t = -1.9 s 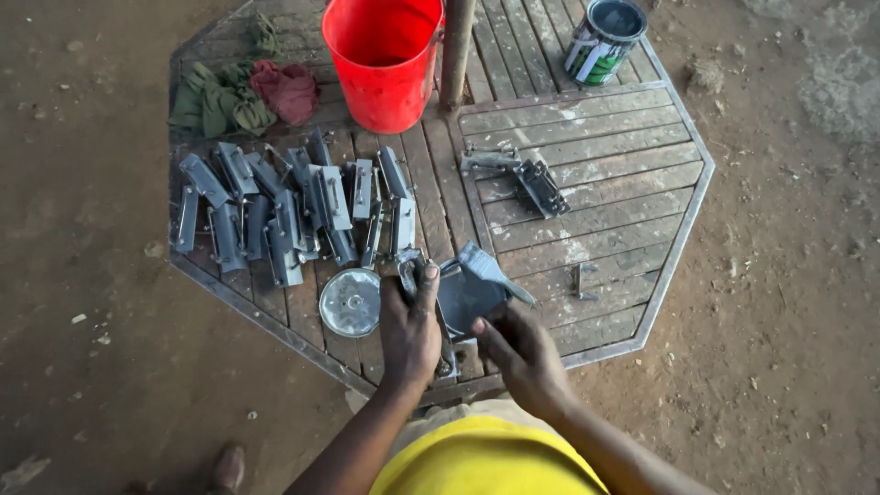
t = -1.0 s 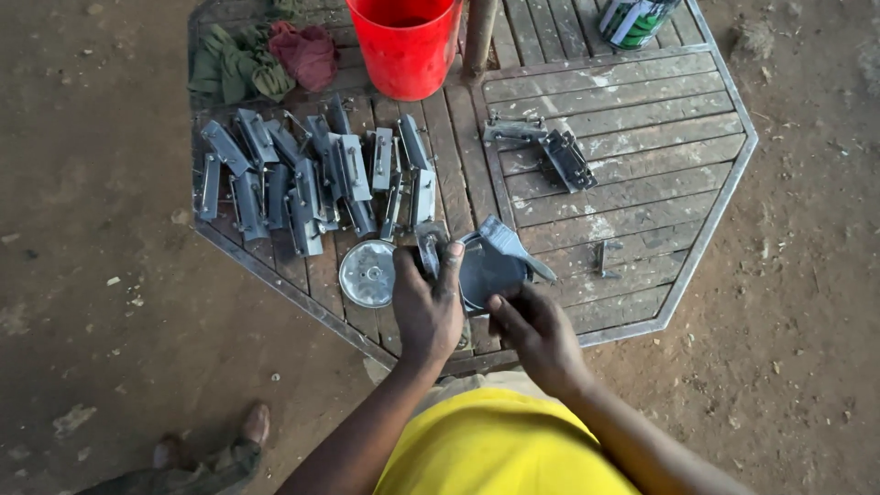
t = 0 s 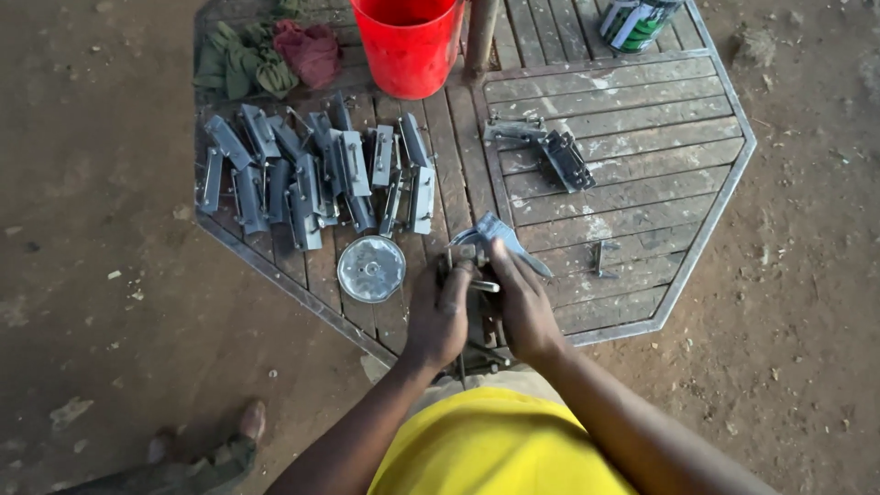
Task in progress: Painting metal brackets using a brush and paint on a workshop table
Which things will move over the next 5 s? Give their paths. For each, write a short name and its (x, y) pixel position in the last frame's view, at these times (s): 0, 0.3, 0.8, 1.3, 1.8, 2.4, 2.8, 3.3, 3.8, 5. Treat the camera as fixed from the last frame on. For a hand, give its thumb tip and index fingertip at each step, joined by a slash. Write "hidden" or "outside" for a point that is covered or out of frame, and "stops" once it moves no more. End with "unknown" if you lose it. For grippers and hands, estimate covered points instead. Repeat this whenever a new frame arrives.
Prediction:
dark metal bracket with protruding bolts: (476, 311) (483, 313) (491, 321) (523, 312) (566, 308) (590, 312) (579, 307) (520, 303) (472, 292) (488, 297)
left hand: (474, 257)/(481, 271) (483, 263)/(483, 282) (499, 263)/(512, 269) (513, 252)/(527, 258) (575, 254)/(571, 268) (604, 263)/(595, 275) (603, 262)/(593, 272) (502, 249)/(517, 278) (441, 232)/(470, 258) (450, 247)/(464, 253)
right hand: (499, 247)/(476, 256) (509, 245)/(476, 252) (500, 267)/(484, 271) (547, 255)/(518, 263) (592, 248)/(550, 256) (602, 248)/(563, 255) (591, 242)/(562, 256) (549, 269)/(536, 300) (510, 304)/(510, 319) (514, 321)/(507, 316)

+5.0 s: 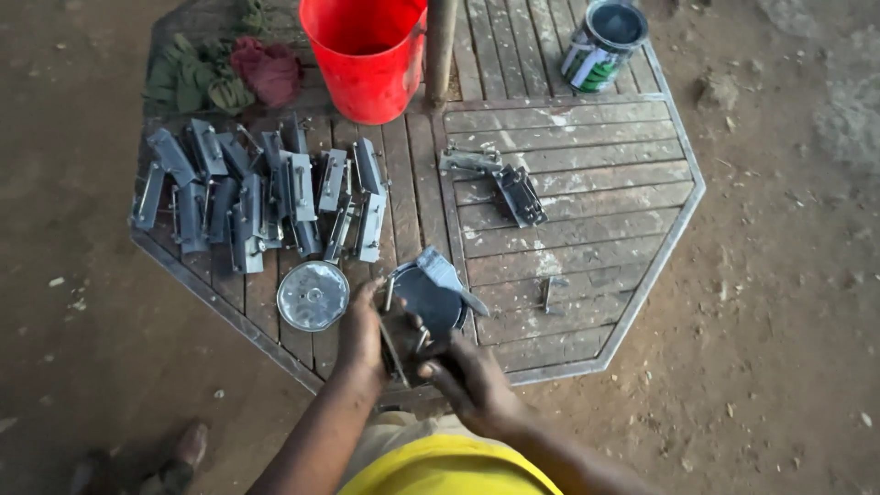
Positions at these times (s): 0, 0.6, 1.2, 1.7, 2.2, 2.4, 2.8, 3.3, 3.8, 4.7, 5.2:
dark metal bracket with protruding bolts: (407, 337) (453, 314) (414, 305) (384, 314) (344, 320) (322, 321) (305, 327) (307, 331) (269, 380) (293, 420) (287, 416)
left hand: (377, 281)/(392, 288) (424, 268)/(439, 272) (371, 271)/(374, 266) (346, 267)/(363, 273) (309, 276)/(319, 275) (284, 275)/(299, 278) (270, 282)/(276, 288) (274, 277)/(281, 290) (238, 350)/(244, 350) (259, 386)/(272, 385) (259, 381)/(270, 379)
right hand: (425, 366)/(422, 360) (499, 233)/(501, 212) (456, 310)/(432, 299) (438, 333)/(425, 329) (391, 328)/(383, 344) (382, 327)/(366, 345) (350, 344)/(355, 355) (357, 345)/(349, 356) (368, 383)/(365, 401) (362, 279)/(354, 260) (372, 295)/(363, 265)

